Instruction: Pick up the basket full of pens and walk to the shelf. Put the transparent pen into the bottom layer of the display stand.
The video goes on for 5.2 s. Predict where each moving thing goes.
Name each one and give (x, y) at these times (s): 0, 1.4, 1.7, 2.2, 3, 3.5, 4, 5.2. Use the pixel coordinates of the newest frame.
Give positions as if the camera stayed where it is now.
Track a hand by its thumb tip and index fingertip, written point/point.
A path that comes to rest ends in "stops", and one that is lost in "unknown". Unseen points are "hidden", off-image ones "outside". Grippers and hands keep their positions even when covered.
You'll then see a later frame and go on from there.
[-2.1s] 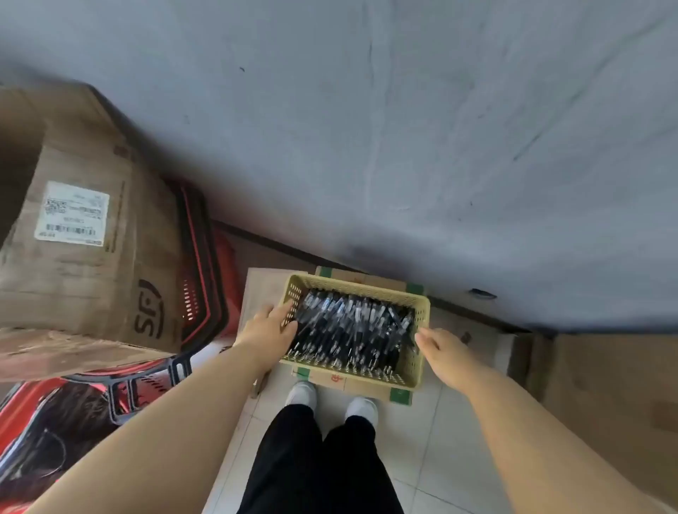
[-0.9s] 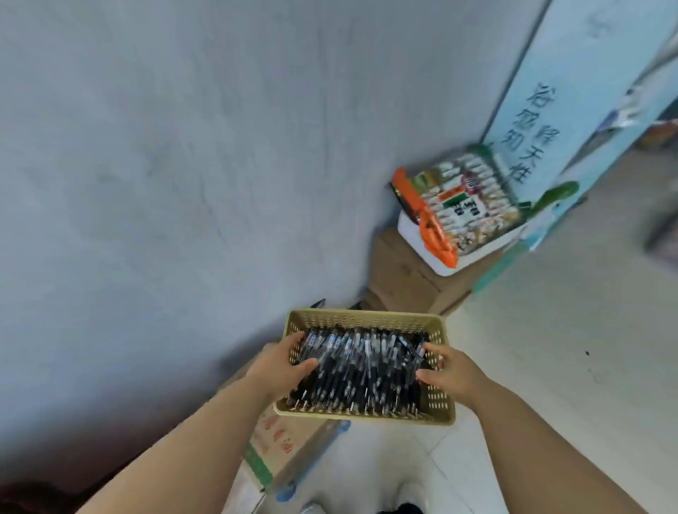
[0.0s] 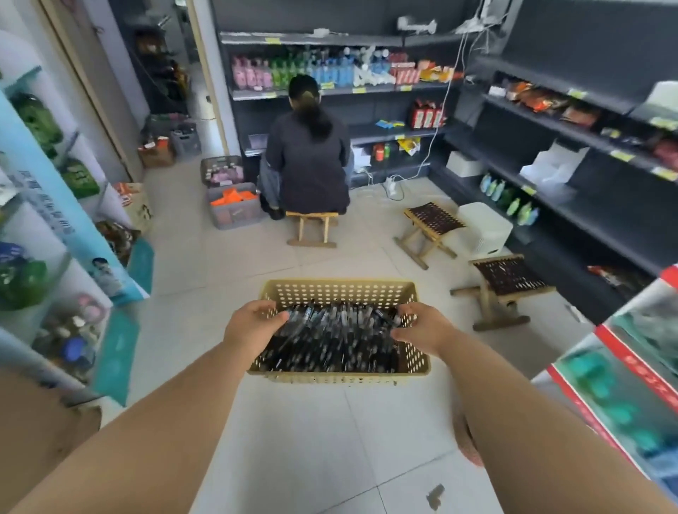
yellow plastic basket of pens: (339, 332) (479, 169) (474, 158) (499, 140) (537, 151) (521, 167) (505, 193) (502, 203)
left hand: (290, 313)/(278, 303) (460, 154)/(460, 152) (459, 144)/(460, 143) (489, 125)/(492, 123) (520, 139)/(526, 137) (506, 158)/(513, 158) (493, 187)/(498, 184) (496, 193)/(498, 194)
right hand: (389, 332)/(398, 308) (506, 170)/(513, 174) (500, 156)/(506, 162) (520, 143)/(525, 150) (557, 152)/(556, 159) (537, 171)/(537, 173) (519, 196)/(518, 196) (516, 205)/(515, 208)

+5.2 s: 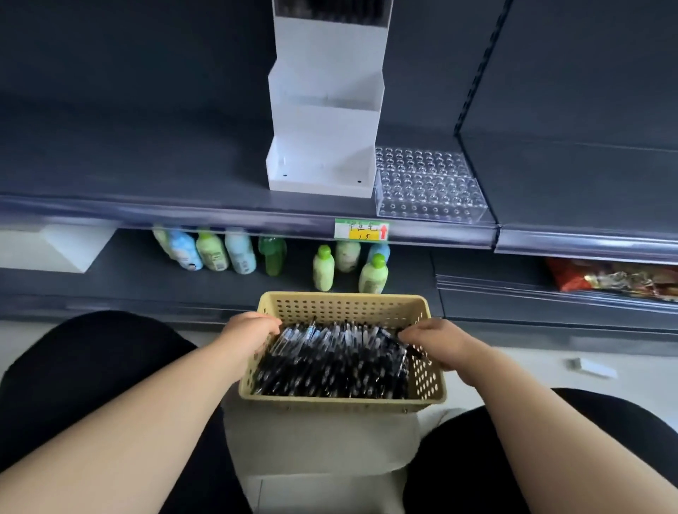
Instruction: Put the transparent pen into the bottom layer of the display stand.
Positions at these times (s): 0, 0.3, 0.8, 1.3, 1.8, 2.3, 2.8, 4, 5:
yellow plastic basket of pens: (342, 353) (323, 347) (329, 331) (327, 332) (329, 338) stops
transparent pen with blue label: hidden hidden hidden hidden hidden hidden hidden (512, 123) (473, 165)
left hand: (277, 328)/(284, 320) (255, 336)/(267, 320) (260, 323)/(274, 305) (264, 302)/(259, 285) (329, 322)/(327, 318) (332, 328)/(326, 328) (329, 311)/(327, 327) (465, 142)/(472, 128) (461, 143)/(466, 132)
right hand: (399, 333)/(398, 340) (380, 332)/(385, 341) (374, 318)/(375, 319) (370, 318)/(372, 315) (334, 327)/(352, 329) (348, 320)/(358, 329) (344, 322)/(350, 332) (505, 131)/(502, 136) (468, 171)/(466, 172)

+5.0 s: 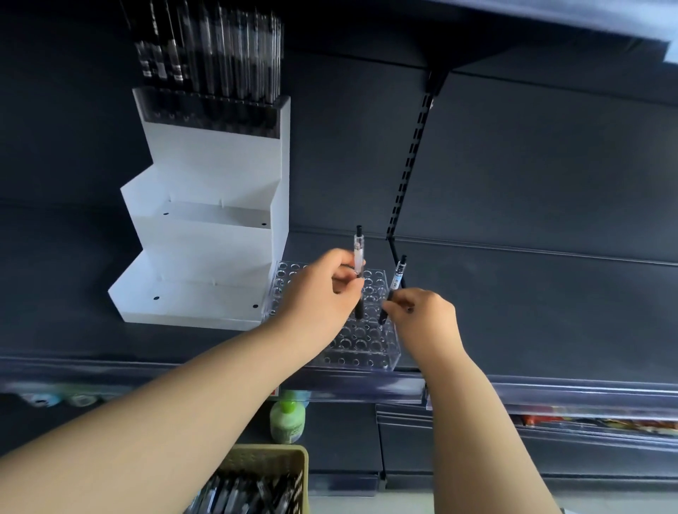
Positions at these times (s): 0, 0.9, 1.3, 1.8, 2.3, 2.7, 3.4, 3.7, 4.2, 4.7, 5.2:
clear perforated pen rack: (341, 323) (341, 323) (341, 323) (341, 323) (341, 323) (341, 323) (312, 312) (311, 312) (303, 307) (296, 304) (297, 304)
white tiered display stand: (208, 214) (208, 214) (208, 214) (208, 214) (208, 214) (208, 214) (208, 214) (189, 218) (168, 220) stops
transparent pen with blue label: (393, 289) (369, 285) (377, 282) (369, 281) stops
transparent pen with black grip: (359, 271) (357, 278) (365, 263) (378, 293) (377, 293) (376, 291) (361, 289) stops
left hand: (361, 277)/(366, 264) (355, 288)/(363, 269) (364, 273)/(371, 254) (373, 303)/(376, 292) (362, 305)/(360, 298) (359, 298)/(363, 285) (170, 323)/(178, 295) (182, 315)/(185, 307) (163, 315)/(166, 307) (168, 316)/(162, 316) (169, 310)/(166, 311)
right hand: (385, 299)/(385, 299) (375, 304)/(368, 296) (381, 306)/(369, 296) (390, 299)/(366, 296) (387, 305)/(364, 299) (388, 300)/(371, 289) (328, 329)/(365, 298) (313, 335)/(366, 293) (301, 330)/(360, 281) (309, 299)/(336, 278) (306, 303)/(333, 275)

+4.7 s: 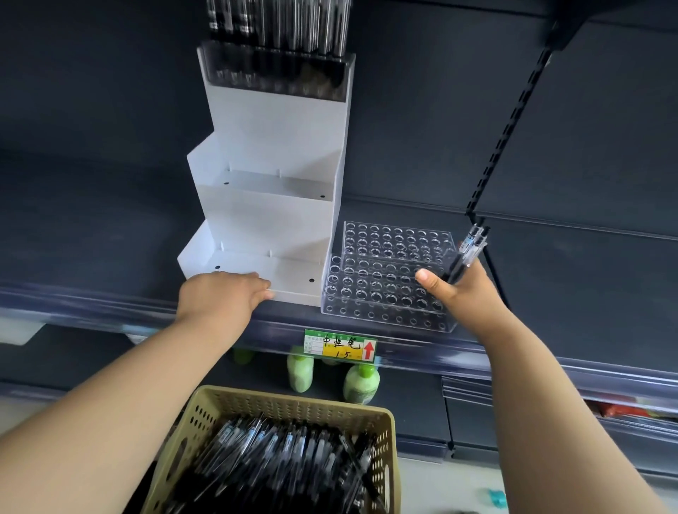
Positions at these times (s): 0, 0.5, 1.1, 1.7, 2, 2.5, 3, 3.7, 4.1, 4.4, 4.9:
transparent pen with black grip: hidden hidden hidden hidden hidden hidden hidden (370, 409) (466, 305) (508, 246) (478, 260)
transparent pen with black grip: hidden hidden hidden hidden hidden hidden hidden (289, 432) (333, 345) (433, 260) (460, 255)
left hand: (269, 279)/(259, 279) (270, 273)/(263, 274) (264, 309)/(273, 283) (235, 486)/(250, 443) (251, 508)/(258, 480) (278, 477)/(278, 448) (269, 497)/(262, 467) (302, 459)/(297, 421) (348, 352)/(346, 335) (434, 274)/(432, 258) (460, 270)/(460, 257)
right hand: (415, 271)/(431, 251) (408, 275)/(428, 248) (405, 336)/(468, 287) outside/(324, 449) outside/(322, 444) (299, 501)/(323, 457) (312, 495)/(361, 447) (343, 436)/(377, 395) (461, 283)/(459, 322) (510, 235)/(525, 248) (473, 251)/(486, 262)

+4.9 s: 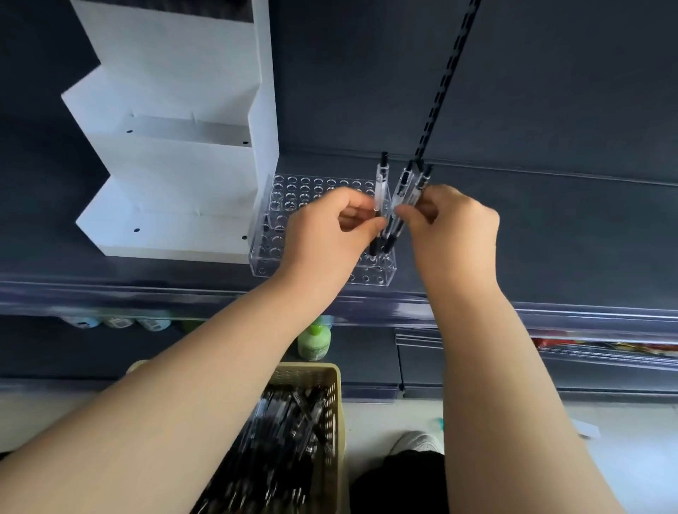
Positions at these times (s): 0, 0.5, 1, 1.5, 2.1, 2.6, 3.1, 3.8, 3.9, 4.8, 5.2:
transparent pen with black grip: (408, 209) (398, 220) hidden hidden hidden hidden hidden hidden hidden hidden hidden
transparent pen with black grip: (379, 203) (393, 206) (401, 208) (399, 225) (398, 232) (398, 235) hidden hidden hidden hidden hidden
transparent pen with black grip: hidden hidden hidden hidden hidden hidden hidden hidden hidden (297, 382) (279, 333)
transparent pen with blue label: hidden hidden hidden hidden hidden hidden hidden hidden hidden (233, 399) (196, 363)
left hand: (387, 220)/(383, 206) (393, 219)/(389, 205) (401, 219)/(397, 206) (398, 245)/(392, 236) (391, 252)/(385, 238) (335, 256)/(332, 223) (179, 432)/(187, 396) (213, 454)/(232, 421) (218, 437)/(233, 409) (217, 423)/(219, 408) (217, 374)/(194, 302)
right hand: (402, 199)/(417, 211) (392, 221)/(398, 229) (426, 230)/(410, 210) (432, 229)/(409, 213) (427, 164)/(411, 154) (430, 153)/(421, 144) (220, 430)/(249, 381) (295, 436)/(297, 415) (299, 434)/(301, 412) (280, 416)/(292, 388) (284, 312)/(291, 309)

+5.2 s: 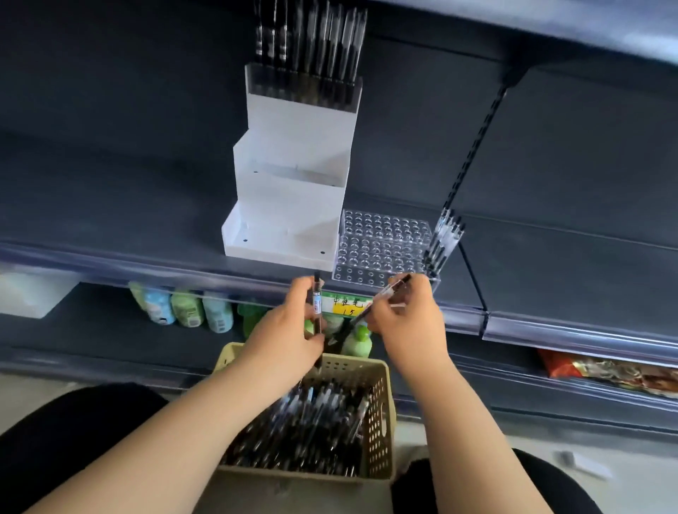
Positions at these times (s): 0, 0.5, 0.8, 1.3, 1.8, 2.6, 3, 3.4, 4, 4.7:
transparent pen with black grip: (369, 309) (450, 200) (439, 209) (436, 211) (428, 224) (431, 223) (433, 222) (433, 222) hidden hidden
transparent pen with blue label: (318, 320) (400, 203) (392, 199) (390, 200) (392, 201) (437, 219) (437, 230) (434, 232) hidden hidden
left hand: (329, 330)/(322, 278) (407, 203)/(408, 191) (397, 200)/(398, 188) (397, 198)/(396, 188) (399, 200)/(398, 188) (447, 222)/(443, 209) (443, 234)/(440, 224) (434, 245)/(428, 234) (297, 336)/(307, 318) (246, 409)/(260, 401)
right hand: (379, 290)/(386, 287) (465, 167)/(464, 166) (449, 185)/(446, 182) (447, 185)/(445, 181) (446, 193)/(439, 184) (474, 190)/(463, 180) (475, 189)/(466, 181) (470, 192)/(460, 182) (350, 336)/(340, 324) (315, 423)/(319, 415)

